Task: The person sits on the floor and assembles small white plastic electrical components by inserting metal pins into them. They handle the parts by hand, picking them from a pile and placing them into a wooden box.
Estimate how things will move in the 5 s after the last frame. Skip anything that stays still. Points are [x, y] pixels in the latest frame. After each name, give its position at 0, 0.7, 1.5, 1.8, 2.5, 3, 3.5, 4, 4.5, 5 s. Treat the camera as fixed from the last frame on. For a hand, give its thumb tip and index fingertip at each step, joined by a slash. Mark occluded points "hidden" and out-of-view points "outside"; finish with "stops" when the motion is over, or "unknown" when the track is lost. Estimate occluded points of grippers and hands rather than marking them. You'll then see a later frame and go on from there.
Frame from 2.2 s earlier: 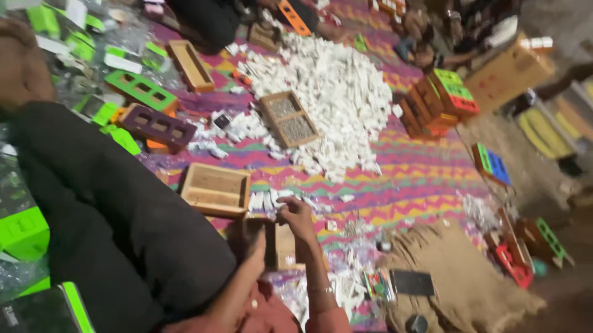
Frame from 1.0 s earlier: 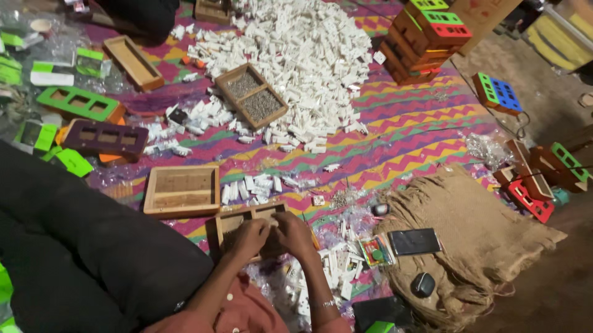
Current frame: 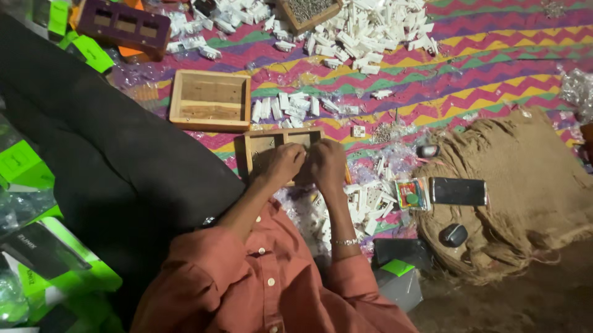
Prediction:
left hand: [303, 151]/[301, 152] [298, 154]/[295, 154] [279, 159]/[277, 158] [286, 156]/[278, 156] [289, 150]/[288, 150] [297, 142]/[301, 148] [287, 134]/[292, 136] [287, 167]/[288, 158] [292, 185]/[290, 181] [281, 142]/[276, 136]
right hand: [313, 159]/[312, 148] [311, 159]/[311, 153] [320, 156]/[322, 150] [327, 151]/[329, 149] [321, 153]/[324, 151] [300, 155]/[301, 151] [301, 145]/[303, 144] [310, 157]/[312, 155] [304, 151]/[306, 147] [305, 126]/[309, 127]

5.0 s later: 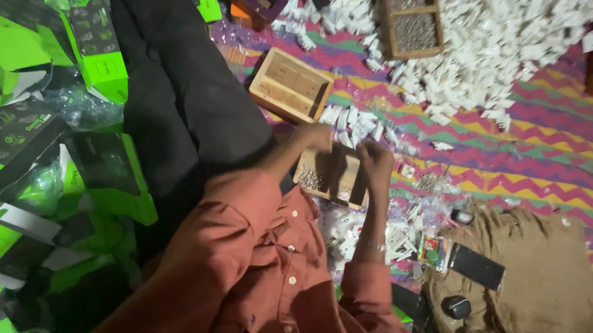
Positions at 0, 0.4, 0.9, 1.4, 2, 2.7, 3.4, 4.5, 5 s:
two-compartment wooden box: [334, 174] [334, 174] [334, 174] [334, 174] [334, 174] [334, 174] [334, 174] [340, 182] [373, 87]
bunch of small metal screws: [310, 179] [285, 91] [290, 99] [287, 90] stops
small white plastic switch part: [344, 194] [344, 194] [344, 194] [344, 194] [344, 194] [344, 194] [344, 194] [344, 194] [394, 106]
left hand: [324, 149]/[322, 141] [293, 97]/[293, 86] [292, 113]/[297, 109] [292, 147]/[292, 145] [286, 155]/[288, 151] [294, 101]/[287, 101] [328, 148]/[327, 149] [327, 166]/[325, 159] [328, 96]/[334, 74]
right hand: [357, 144]/[359, 146] [300, 102]/[297, 95] [313, 186]/[314, 173] [308, 202]/[308, 188] [303, 199]/[305, 194] [307, 120]/[309, 118] [317, 184]/[315, 172] [303, 204]/[309, 192] [350, 138]/[351, 131]

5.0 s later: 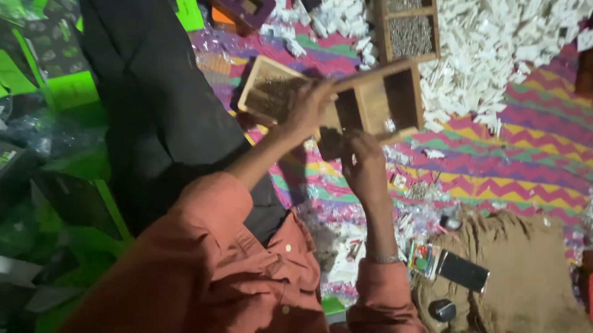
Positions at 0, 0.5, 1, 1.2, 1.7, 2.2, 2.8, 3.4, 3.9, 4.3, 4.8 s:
two-compartment wooden box: [369, 106] [303, 63] [301, 73] [297, 83] [302, 92] [300, 84] [355, 100] [345, 202] stops
small white plastic switch part: [390, 125] hidden hidden hidden hidden hidden hidden hidden [278, 94] [282, 87] [283, 96]
left hand: [320, 100]/[326, 79] [273, 70]/[276, 34] [271, 94]/[279, 54] [266, 99]/[279, 63] [263, 93]/[287, 75] [260, 83]/[279, 61] [305, 71]/[297, 46] [282, 109]/[287, 106] [274, 93]/[279, 84] [288, 85]/[283, 80] [296, 81]/[295, 83]
right hand: [344, 149]/[345, 143] [329, 77]/[341, 69] [334, 80]/[361, 65] [331, 86]/[358, 69] [348, 87]/[373, 77] [335, 83]/[366, 65] [396, 117]/[400, 103] [364, 228]/[356, 234] [370, 221]/[377, 220] [367, 212]/[378, 210] [287, 130]/[286, 109]

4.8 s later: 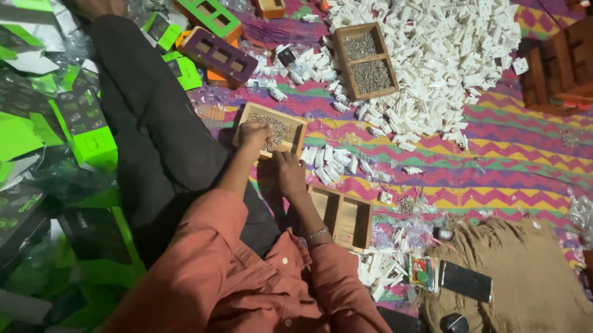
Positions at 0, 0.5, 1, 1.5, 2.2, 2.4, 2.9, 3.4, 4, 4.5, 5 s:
shallow light wooden tray: [271, 132] [269, 157] stops
small white plastic switch part: [269, 136] [317, 188] [315, 194] [315, 195] [319, 200] [320, 200] [319, 201] [321, 205] [318, 202] [317, 196] [310, 202]
left hand: [280, 124]/[279, 126] [304, 170]/[305, 171] [312, 189]/[314, 189] [313, 187]/[316, 189] [317, 195]/[319, 197] [316, 199]/[317, 200] [316, 203]/[312, 205] [318, 207]/[315, 205] [315, 205]/[313, 203] [314, 197]/[312, 197] [308, 199]/[304, 198]
right hand: [276, 166]/[273, 148] [319, 190]/[320, 183] [320, 198]/[322, 196] [320, 198]/[319, 197] [321, 202]/[324, 195] [327, 204]/[328, 196] [324, 205]/[324, 203] [322, 210]/[325, 205] [329, 213]/[326, 207] [330, 207]/[328, 201] [314, 211]/[315, 204]

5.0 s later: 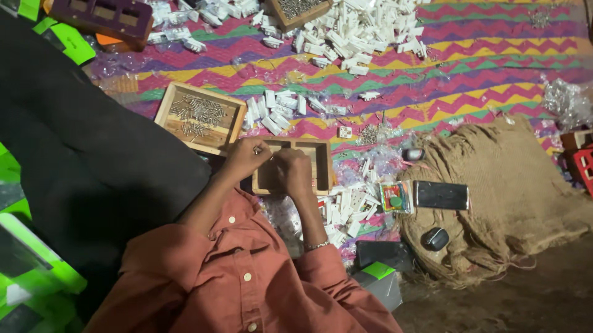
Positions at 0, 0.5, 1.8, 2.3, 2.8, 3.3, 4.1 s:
left hand: [269, 153]/[266, 153] [268, 151]/[264, 150] [274, 143]/[275, 145] [278, 148]/[283, 146] [274, 148]/[280, 144] [278, 149]/[281, 153] [272, 147]/[270, 152]
right hand: [278, 163]/[276, 156] [275, 160]/[276, 153] [274, 146]/[275, 141] [315, 154]/[317, 148] [275, 152]/[278, 147] [283, 152]/[285, 150] [283, 154]/[282, 146]

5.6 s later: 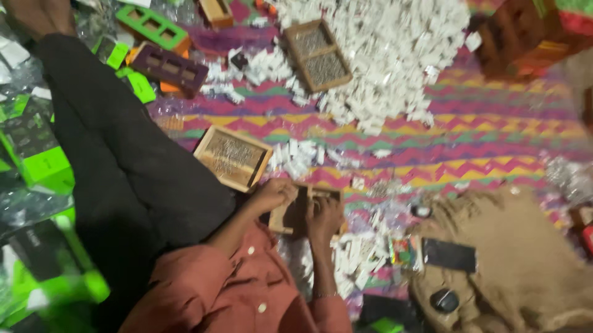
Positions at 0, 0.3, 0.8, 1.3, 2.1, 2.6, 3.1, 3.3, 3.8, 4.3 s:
small white plastic switch part: hidden [279, 185] [285, 184] [291, 195] [322, 225] hidden hidden hidden hidden hidden
left hand: [290, 192]/[294, 192] [283, 184]/[284, 183] [287, 186]/[286, 184] [289, 193]/[288, 191] [293, 188]/[293, 189] [294, 198]/[292, 203] [288, 197]/[283, 199] [285, 196]/[282, 198] [289, 198]/[287, 200] [289, 196]/[297, 183]
right hand: [311, 202]/[318, 197] [322, 207]/[326, 202] [351, 201]/[354, 197] [297, 206]/[300, 193] [290, 195]/[291, 192] [296, 202]/[295, 199] [297, 206]/[296, 199] [296, 205]/[297, 198] [293, 203]/[296, 198] [300, 201]/[304, 196]

